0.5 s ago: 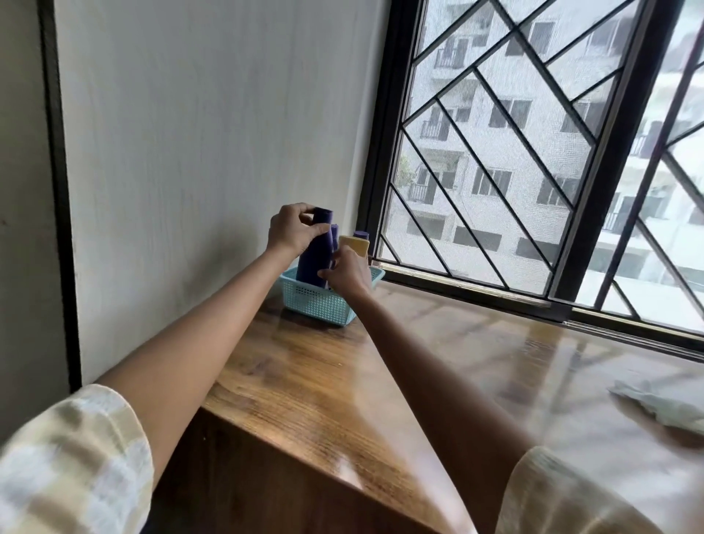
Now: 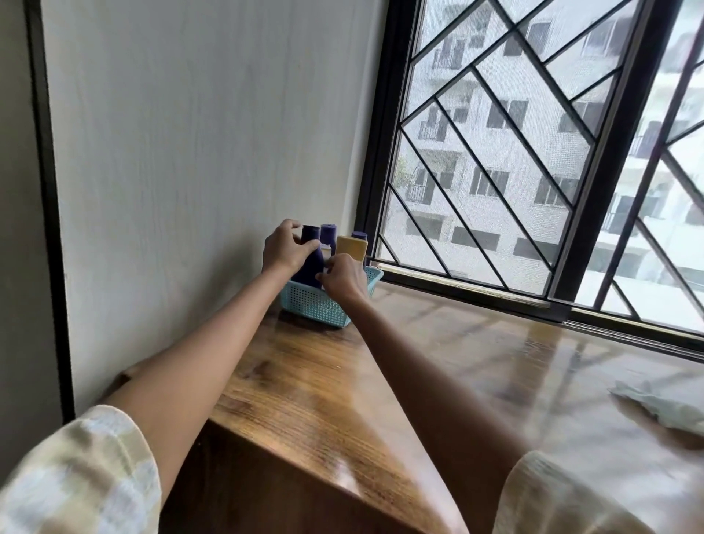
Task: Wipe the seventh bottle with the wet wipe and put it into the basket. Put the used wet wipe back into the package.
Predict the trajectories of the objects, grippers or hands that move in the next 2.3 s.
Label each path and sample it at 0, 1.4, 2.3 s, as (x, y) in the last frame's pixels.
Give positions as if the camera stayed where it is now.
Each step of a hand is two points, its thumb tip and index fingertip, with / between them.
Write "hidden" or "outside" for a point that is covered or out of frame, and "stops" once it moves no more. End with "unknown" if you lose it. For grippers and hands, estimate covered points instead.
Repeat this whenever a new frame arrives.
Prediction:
white wet wipe: (663, 408) (685, 419) outside
left hand: (317, 240)/(298, 225) (633, 389)/(613, 364) outside
right hand: (319, 275)/(322, 271) (679, 416)/(672, 390) outside

